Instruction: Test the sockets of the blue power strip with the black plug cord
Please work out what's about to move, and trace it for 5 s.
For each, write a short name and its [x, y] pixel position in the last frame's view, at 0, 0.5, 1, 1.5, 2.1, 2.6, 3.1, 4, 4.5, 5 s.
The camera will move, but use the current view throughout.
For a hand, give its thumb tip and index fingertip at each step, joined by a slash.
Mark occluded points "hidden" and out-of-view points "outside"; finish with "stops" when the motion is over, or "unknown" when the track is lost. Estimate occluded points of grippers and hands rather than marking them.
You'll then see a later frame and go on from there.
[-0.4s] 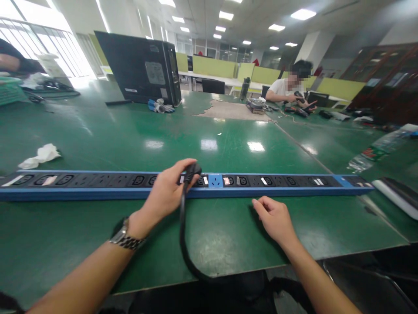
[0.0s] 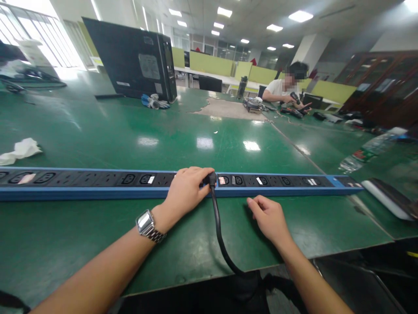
black power cord with plug: [218, 227] [254, 208] [278, 222] [339, 218] [334, 218] [188, 227] [138, 238] [218, 228] [280, 214] [283, 223]
left hand: [220, 181]/[222, 170] [221, 189]/[217, 154] [221, 189]/[221, 164] [220, 188]/[222, 164] [220, 188]/[222, 164] [202, 177]/[206, 161] [174, 182]/[174, 168] [220, 184]/[225, 171] [222, 189]/[220, 156] [222, 188]/[222, 161]
right hand: [256, 195]/[260, 210] [248, 148]/[246, 165] [264, 176]/[267, 191] [324, 167]/[324, 183] [312, 169]/[320, 183] [234, 173]/[235, 191] [253, 196]/[254, 209] [246, 187]/[245, 203] [273, 158]/[275, 179] [264, 179]/[272, 196]

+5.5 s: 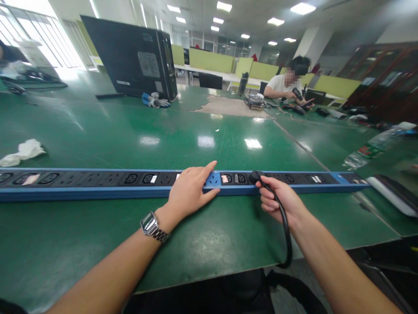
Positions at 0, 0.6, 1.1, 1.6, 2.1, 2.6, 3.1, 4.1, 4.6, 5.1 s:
black power cord with plug: [285, 222] [340, 214] [342, 217] [250, 234] [138, 233] [136, 229] [148, 233] [218, 223] [208, 219] [220, 223]
left hand: [225, 186]/[225, 159] [225, 186]/[224, 160] [226, 186]/[225, 160] [239, 189]/[248, 168] [178, 178]/[176, 166] [175, 175]/[175, 165] [178, 184]/[182, 165] [219, 176]/[222, 167] [220, 172]/[219, 166] [219, 178]/[223, 167]
right hand: [272, 172]/[270, 181] [320, 172]/[324, 185] [317, 173]/[323, 185] [251, 183]/[252, 197] [251, 198]/[251, 210] [252, 199]/[252, 212] [240, 213]/[240, 211] [240, 183]/[236, 193] [250, 166]/[246, 178] [243, 172]/[240, 185]

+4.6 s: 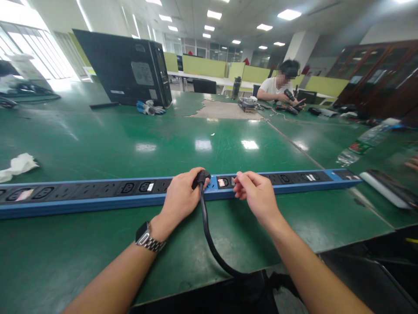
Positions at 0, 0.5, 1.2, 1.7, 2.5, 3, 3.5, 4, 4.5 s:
black power cord with plug: [206, 225] [218, 228] [285, 210] [284, 222] [296, 214] [341, 211] [343, 204] [158, 232] [147, 242]
left hand: [216, 177]/[214, 171] [216, 183]/[219, 172] [216, 195]/[214, 173] [216, 195]/[215, 173] [216, 194]/[215, 173] [216, 194]/[215, 174] [218, 194]/[215, 168] [179, 170]/[172, 156] [179, 187]/[180, 175]
right hand: [244, 170]/[241, 182] [238, 176]/[236, 189] [272, 156]/[270, 174] [265, 172]/[269, 189] [288, 155]/[287, 173] [312, 169]/[318, 181] [316, 157]/[322, 171] [239, 176]/[234, 181] [247, 200]/[247, 211]

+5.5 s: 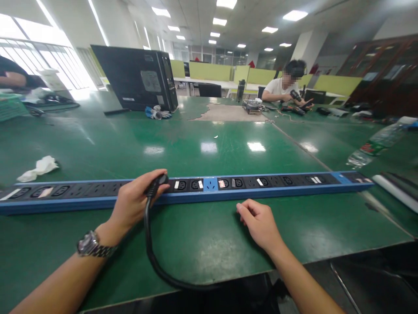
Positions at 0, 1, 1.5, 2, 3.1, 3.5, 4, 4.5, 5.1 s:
black power cord with plug: [148, 232] [226, 217] [283, 221] [283, 223] [274, 224] [279, 224] [342, 214] [346, 212] [147, 227]
left hand: [175, 183]/[173, 168] [220, 194]/[219, 165] [221, 199]/[224, 176] [221, 199]/[224, 177] [222, 199]/[224, 176] [221, 201]/[224, 177] [222, 201]/[224, 177] [224, 200]/[224, 172] [168, 173]/[165, 155]
right hand: [246, 203]/[248, 215] [227, 163]/[226, 181] [267, 178]/[273, 192] [264, 181]/[272, 195] [264, 181]/[267, 194] [272, 175]/[268, 188] [317, 175]/[326, 193] [325, 166]/[326, 182] [231, 194]/[233, 207]

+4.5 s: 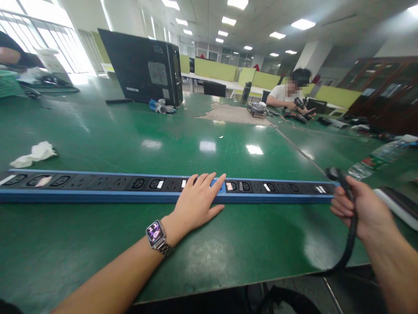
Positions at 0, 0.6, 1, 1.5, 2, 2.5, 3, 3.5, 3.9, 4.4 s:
black power cord with plug: [354, 222] [155, 225] [157, 238] [158, 233] [156, 234] [168, 221] [225, 225] [214, 228] [234, 225] [275, 214]
left hand: [230, 201]/[233, 172] [177, 170]/[176, 150] [182, 192]/[185, 168] [180, 185]/[186, 168] [181, 186]/[193, 171] [199, 178]/[199, 162] [227, 182]/[228, 171] [227, 185]/[229, 174] [225, 193]/[231, 164] [229, 195]/[228, 166]
right hand: [335, 175]/[335, 191] [241, 195]/[241, 209] [243, 205]/[245, 219] [244, 204]/[245, 218] [244, 205]/[245, 219] [244, 203]/[246, 219] [246, 193]/[243, 209] [220, 189]/[216, 200] [231, 181]/[229, 192] [273, 163]/[266, 175]

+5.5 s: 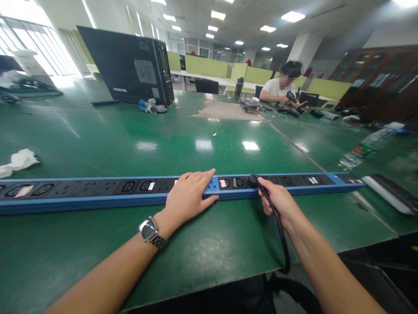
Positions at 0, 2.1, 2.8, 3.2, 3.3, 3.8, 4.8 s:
black power cord with plug: [280, 223] [340, 208] [168, 253] [168, 249] [160, 242] [154, 238] [210, 228]
left hand: [225, 194]/[223, 169] [226, 194]/[224, 164] [181, 197]/[191, 189] [166, 228]/[180, 209] [167, 224]/[181, 204] [176, 186]/[176, 172] [223, 182]/[221, 173]
right hand: [265, 177]/[267, 192] [309, 158]/[311, 172] [199, 235]/[203, 242] [172, 259]/[183, 258] [163, 255]/[173, 262] [213, 210]/[213, 227] [234, 205]/[233, 223]

